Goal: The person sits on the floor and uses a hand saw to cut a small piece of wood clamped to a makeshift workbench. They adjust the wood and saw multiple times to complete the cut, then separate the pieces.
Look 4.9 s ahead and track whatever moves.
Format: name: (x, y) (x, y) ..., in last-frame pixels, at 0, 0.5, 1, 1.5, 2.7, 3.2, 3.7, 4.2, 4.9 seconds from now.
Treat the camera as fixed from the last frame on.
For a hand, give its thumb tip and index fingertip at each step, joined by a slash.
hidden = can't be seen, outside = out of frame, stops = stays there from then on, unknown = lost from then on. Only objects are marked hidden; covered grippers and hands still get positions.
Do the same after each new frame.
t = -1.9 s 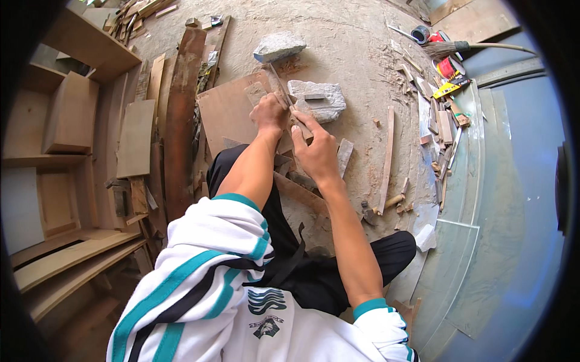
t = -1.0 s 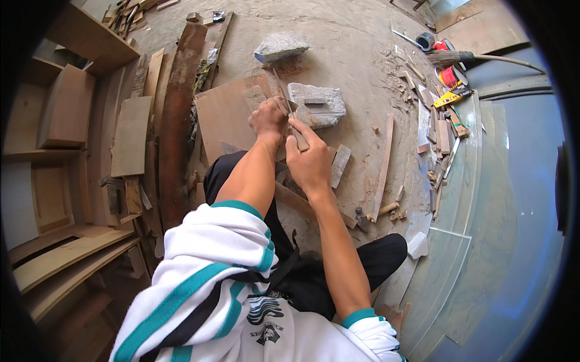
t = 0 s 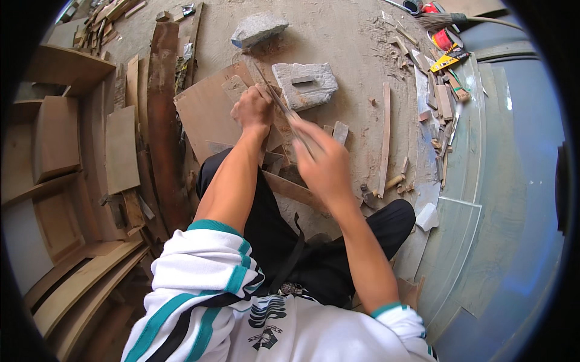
hand saw with wooden handle: (285, 110) (281, 107) (276, 99) (279, 100) (311, 178) (295, 143) (292, 139) (301, 155) (281, 104)
right hand: (300, 147)/(298, 127) (294, 143)/(294, 123) (290, 132)/(292, 113) (290, 142)/(289, 123) (330, 233)/(325, 207) (313, 181)/(305, 149) (306, 182)/(295, 151) (316, 194)/(308, 163) (297, 145)/(292, 123)

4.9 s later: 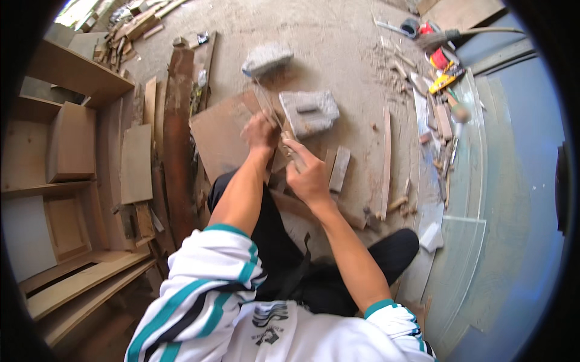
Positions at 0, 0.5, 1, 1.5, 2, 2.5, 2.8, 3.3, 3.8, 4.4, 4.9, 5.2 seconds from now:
hand saw with wooden handle: (280, 129) (290, 143) (285, 131) (285, 127) (285, 132) (279, 121) (306, 193) (309, 194) (305, 189) (277, 122) (278, 116) (309, 205)
right hand: (295, 166)/(291, 146) (304, 186)/(299, 163) (297, 179)/(294, 157) (294, 172)/(290, 148) (294, 174)/(290, 154) (293, 163)/(288, 141) (320, 237)/(316, 216) (326, 244)/(321, 225) (321, 235)/(314, 216) (294, 170)/(289, 149) (296, 164)/(291, 144) (327, 254)/(324, 237)

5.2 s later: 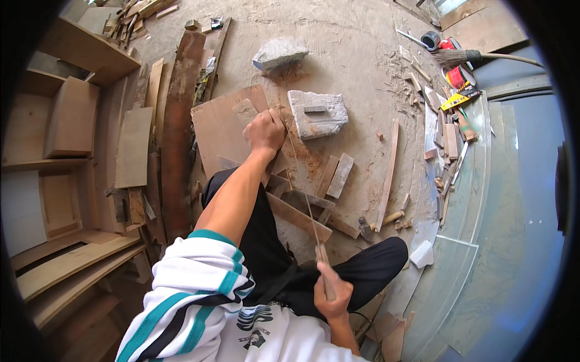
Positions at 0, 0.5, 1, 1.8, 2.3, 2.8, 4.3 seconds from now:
hand saw with wooden handle: (311, 215) (312, 219) (313, 218) (293, 147) (292, 147) (300, 177) (309, 204)
right hand: (322, 267)/(321, 250) (320, 269)/(320, 252) (324, 269)/(323, 251) (304, 196)/(303, 175) (307, 198)/(305, 176) (310, 220)/(309, 199) (315, 250)/(315, 231)

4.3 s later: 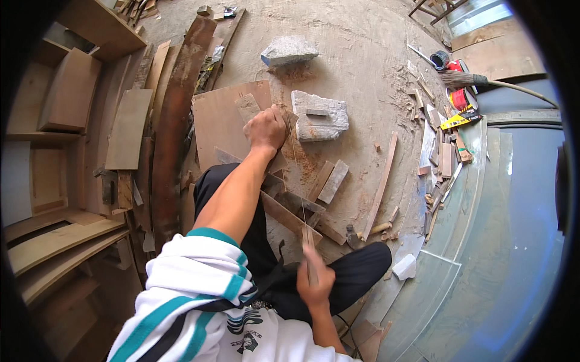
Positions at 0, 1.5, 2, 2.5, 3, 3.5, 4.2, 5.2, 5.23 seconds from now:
hand saw with wooden handle: (303, 208) (306, 220) (308, 226) (306, 214) (306, 212) (307, 205) (295, 119) (291, 126) (293, 151)
right hand: (305, 255)/(306, 236) (308, 262)/(309, 242) (310, 269)/(311, 253) (312, 263)/(312, 245) (308, 263)/(310, 242) (309, 253)/(309, 232) (296, 163)/(297, 142) (296, 178)/(295, 157) (295, 188)/(295, 167)

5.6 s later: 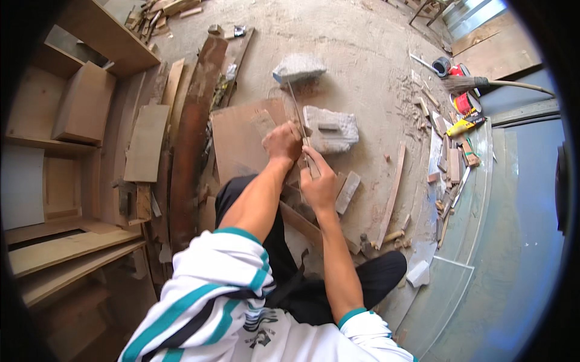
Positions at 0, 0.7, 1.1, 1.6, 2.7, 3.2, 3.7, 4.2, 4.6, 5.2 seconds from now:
hand saw with wooden handle: (302, 131) (318, 211) (316, 206) (318, 223) (317, 186) (310, 167) (305, 147) (304, 134) (316, 180) (306, 142)
right hand: (308, 170)/(306, 151) (326, 269)/(326, 251) (320, 259)/(319, 241) (323, 277)/(323, 263) (323, 235)/(320, 216) (318, 212)/(316, 192) (311, 187)/(311, 167) (312, 172)/(310, 153) (321, 228)/(320, 208) (310, 177)/(309, 158)

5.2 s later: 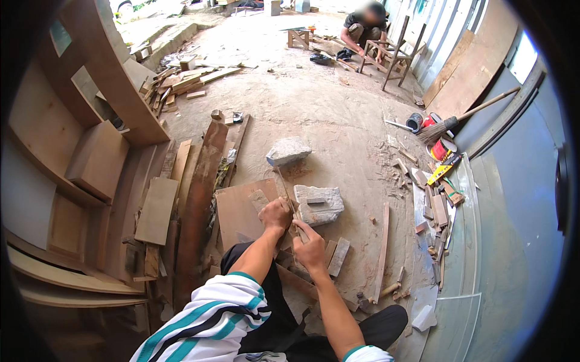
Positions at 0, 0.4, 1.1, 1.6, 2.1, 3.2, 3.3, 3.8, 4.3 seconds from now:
hand saw with wooden handle: (295, 215) (306, 248) (295, 227) (296, 234) (296, 233) (357, 281) (365, 287) (357, 276) (363, 258)
L-shaped wooden frame piece: (276, 253) (276, 256) (272, 254) (272, 253) (272, 253) (270, 252) (272, 252) (263, 239) (286, 264)
left hand: (281, 198)/(280, 208) (282, 199)/(283, 209) (278, 200)/(277, 209) (278, 198)/(278, 208) (278, 197)/(277, 207) (279, 197)/(277, 205) (281, 197)/(278, 205) (293, 207)/(276, 200) (294, 212)/(294, 223)
right hand: (300, 244)/(298, 228) (313, 287)/(311, 271) (299, 259)/(299, 244) (303, 269)/(300, 251) (300, 262)/(299, 243) (354, 322)/(357, 308) (363, 330)/(366, 317) (353, 293)/(356, 280) (360, 279)/(363, 267)

